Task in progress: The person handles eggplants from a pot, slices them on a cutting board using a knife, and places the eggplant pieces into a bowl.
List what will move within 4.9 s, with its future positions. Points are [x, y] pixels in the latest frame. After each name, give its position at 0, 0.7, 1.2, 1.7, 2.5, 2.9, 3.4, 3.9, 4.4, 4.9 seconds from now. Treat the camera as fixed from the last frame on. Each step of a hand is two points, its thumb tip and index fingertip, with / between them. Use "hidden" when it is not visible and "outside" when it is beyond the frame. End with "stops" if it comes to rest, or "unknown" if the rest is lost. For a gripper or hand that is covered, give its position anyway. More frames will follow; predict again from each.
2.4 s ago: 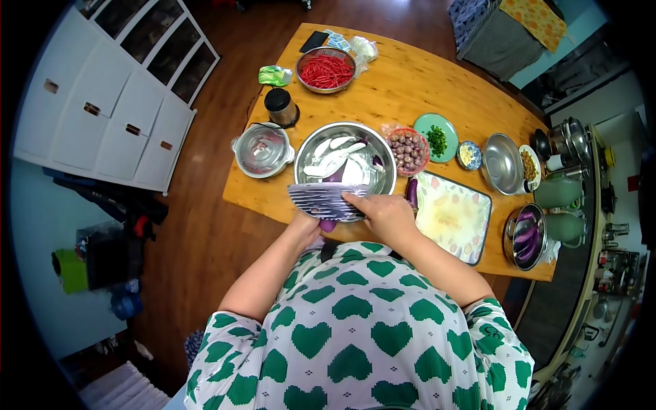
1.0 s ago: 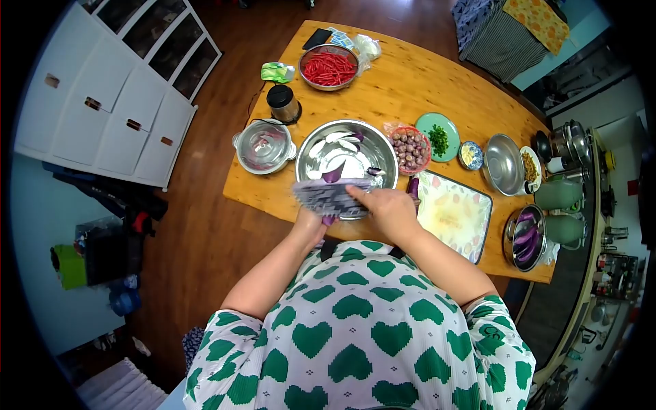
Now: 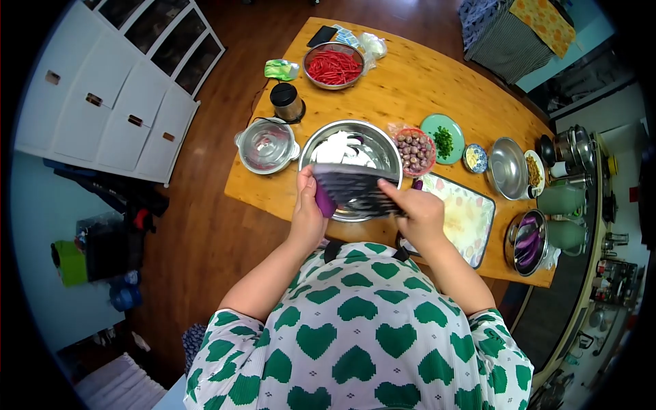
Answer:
black patterned cleaver: [357, 189] [388, 181] [329, 209] [340, 200] [330, 218] [377, 151] [376, 149] [373, 141] [446, 175] [482, 215]
purple eggplant with cut end: [326, 191] [328, 169] [331, 155] [317, 153] [321, 167] [318, 155] [322, 163] [331, 155] [415, 175] [457, 211]
left hand: [308, 175]/[316, 161] [307, 173]/[319, 149] [328, 165]/[318, 148] [333, 186]/[315, 163] [353, 213]/[348, 186] [305, 150]/[311, 138] [315, 158]/[319, 149] [325, 154]/[326, 143] [416, 173]/[417, 166] [458, 208]/[459, 205]
right hand: [396, 207]/[380, 183] [420, 204]/[408, 177] [386, 216]/[357, 191] [396, 208]/[371, 182] [400, 220]/[373, 198] [405, 185]/[406, 185] [405, 174]/[414, 194] [391, 162]/[403, 181] [452, 190]/[456, 202] [485, 227]/[486, 240]

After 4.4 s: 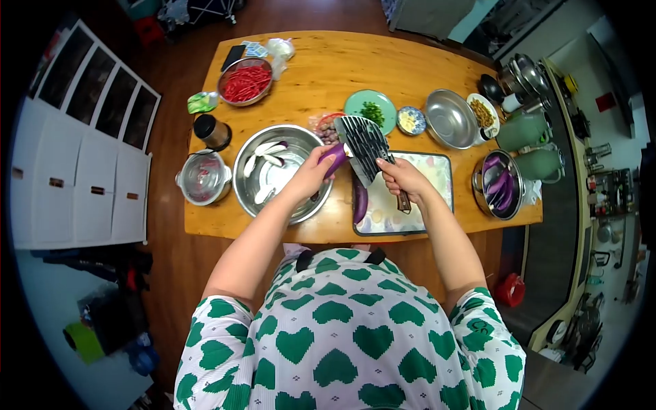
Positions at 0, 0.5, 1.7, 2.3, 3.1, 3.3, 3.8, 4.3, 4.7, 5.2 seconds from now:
black patterned cleaver: [365, 148] [428, 175] [426, 141] [403, 169] [421, 161] [423, 163] [425, 168] [414, 157] [363, 165] [287, 169]
purple eggplant with cut end: [334, 158] [400, 178] [389, 125] [354, 138] [410, 124] [406, 125] [400, 128] [380, 129] [269, 157] [231, 194]
left hand: [333, 155]/[336, 148] [399, 175]/[401, 172] [389, 134]/[377, 125] [357, 147]/[346, 138] [412, 137]/[404, 119] [407, 140]/[395, 123] [401, 140]/[393, 130] [356, 132]/[388, 133] [249, 166]/[286, 156] [217, 193]/[238, 192]
right hand: [377, 160]/[386, 171] [435, 185]/[442, 198] [434, 156]/[435, 149] [432, 172]/[421, 160] [443, 168]/[435, 160] [445, 170]/[438, 163] [447, 176]/[440, 169] [441, 172]/[433, 157] [404, 170]/[385, 157] [306, 168]/[304, 165]

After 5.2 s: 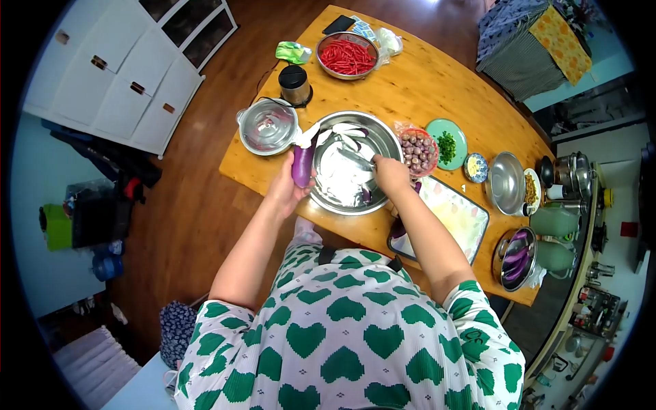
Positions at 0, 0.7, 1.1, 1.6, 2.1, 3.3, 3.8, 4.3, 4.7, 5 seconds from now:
black patterned cleaver: [359, 160] [410, 163] [464, 182] [457, 196] [434, 188] [383, 199] [460, 211] [472, 204] [475, 199] [478, 193]
purple eggplant with cut end: [303, 160] [335, 164] [420, 214] [427, 247] stops
small eggplant slice: hidden hidden hidden hidden [334, 167] hidden hidden [453, 205] [454, 194] [451, 193]
left hand: [288, 152]/[309, 161] [343, 179]/[335, 155] [427, 228]/[421, 209] [416, 205]/[409, 200] [341, 168]/[333, 162] [380, 179]/[390, 177] [463, 196]/[469, 204] [456, 200]/[459, 197] [452, 194]/[453, 193] [451, 193]/[450, 191]
right hand: [379, 168]/[376, 164] [416, 187]/[420, 181] [463, 205]/[467, 200] [462, 218]/[464, 210] [440, 208]/[442, 197] [413, 220]/[405, 200] [473, 232]/[473, 216] [481, 220]/[481, 210] [483, 218]/[484, 209] [483, 214]/[485, 205]

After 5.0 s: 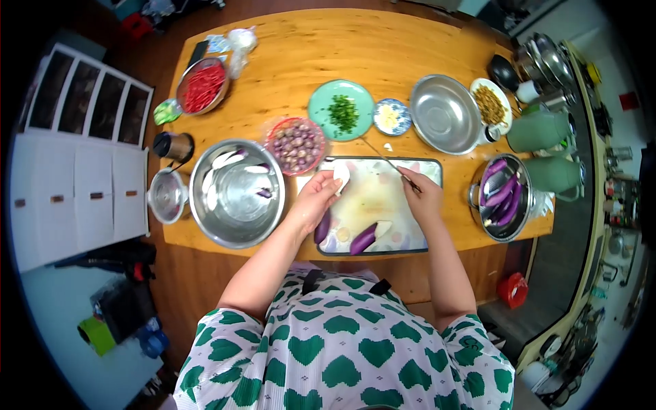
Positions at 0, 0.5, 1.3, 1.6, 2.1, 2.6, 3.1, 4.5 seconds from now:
black patterned cleaver: [383, 158] [307, 182] [361, 191] [255, 226] [184, 247] [158, 263] [176, 244] [328, 166]
purple eggplant with cut end: [367, 238] [367, 238] [356, 220] [247, 229] [173, 214] [168, 211] [187, 203] [226, 199]
small eggplant slice: [340, 177] [230, 203] hidden hidden hidden hidden hidden hidden
left hand: [338, 179]/[340, 175] [235, 201]/[226, 195] [357, 229]/[352, 218] [250, 236]/[234, 221] [175, 247]/[160, 227] [149, 240]/[157, 213] [193, 243]/[182, 226] [223, 218]/[219, 199]
right hand: [404, 181]/[401, 168] [327, 196]/[317, 185] [387, 218]/[382, 204] [300, 240]/[273, 229] [225, 253]/[187, 247] [189, 267]/[158, 257] [211, 252]/[178, 240] [351, 206]/[350, 181]

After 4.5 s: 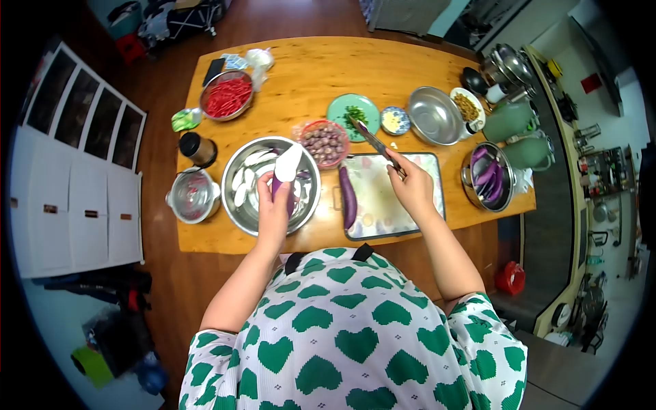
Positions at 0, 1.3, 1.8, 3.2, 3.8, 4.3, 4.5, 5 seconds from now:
black patterned cleaver: [373, 140] [377, 154] [259, 220] [248, 221] [277, 186] [250, 226] [251, 228] [265, 199]
purple eggplant with cut end: [284, 174] [347, 170] [268, 231] [259, 233] [248, 221] [240, 222] [240, 223] [251, 221]
left hand: [289, 184]/[279, 173] [330, 163]/[345, 172] [262, 216]/[270, 212] [248, 209]/[257, 203] [240, 216]/[266, 218] [253, 206]/[262, 200] [255, 205]/[263, 198] [242, 209]/[262, 212]
right hand: [392, 169]/[390, 150] [401, 176]/[393, 159] [295, 215]/[270, 211] [283, 221]/[261, 215] [309, 193]/[294, 185] [284, 223]/[261, 218] [286, 224]/[261, 219] [302, 205]/[285, 195]

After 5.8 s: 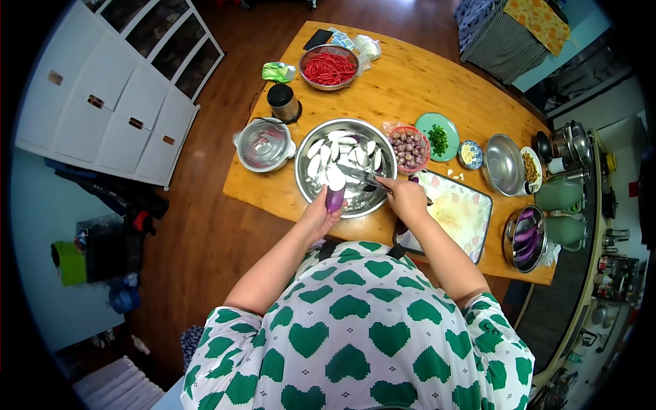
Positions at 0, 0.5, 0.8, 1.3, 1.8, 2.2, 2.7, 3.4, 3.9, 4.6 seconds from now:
black patterned cleaver: [362, 175] [333, 200] [364, 178] [335, 200] [364, 177] [336, 196] [361, 175] [330, 198] [363, 170] [462, 210]
purple eggplant with cut end: [335, 193] [338, 180] [337, 190] [335, 179] [337, 189] [336, 176] [332, 188] [337, 177] [332, 187] [444, 217]
left hand: [323, 184]/[340, 197] [324, 172]/[348, 178] [324, 179]/[343, 197] [323, 170]/[349, 174] [322, 177]/[344, 194] [322, 170]/[344, 171] [317, 174]/[335, 198] [323, 168]/[350, 168] [319, 176]/[334, 180] [446, 216]/[439, 212]
right hand: [389, 194]/[380, 180] [366, 209]/[349, 196] [391, 193]/[381, 178] [368, 209]/[351, 195] [391, 193]/[381, 179] [369, 206]/[353, 191] [388, 190]/[378, 177] [365, 210]/[349, 193] [386, 188]/[383, 176] [465, 228]/[467, 225]

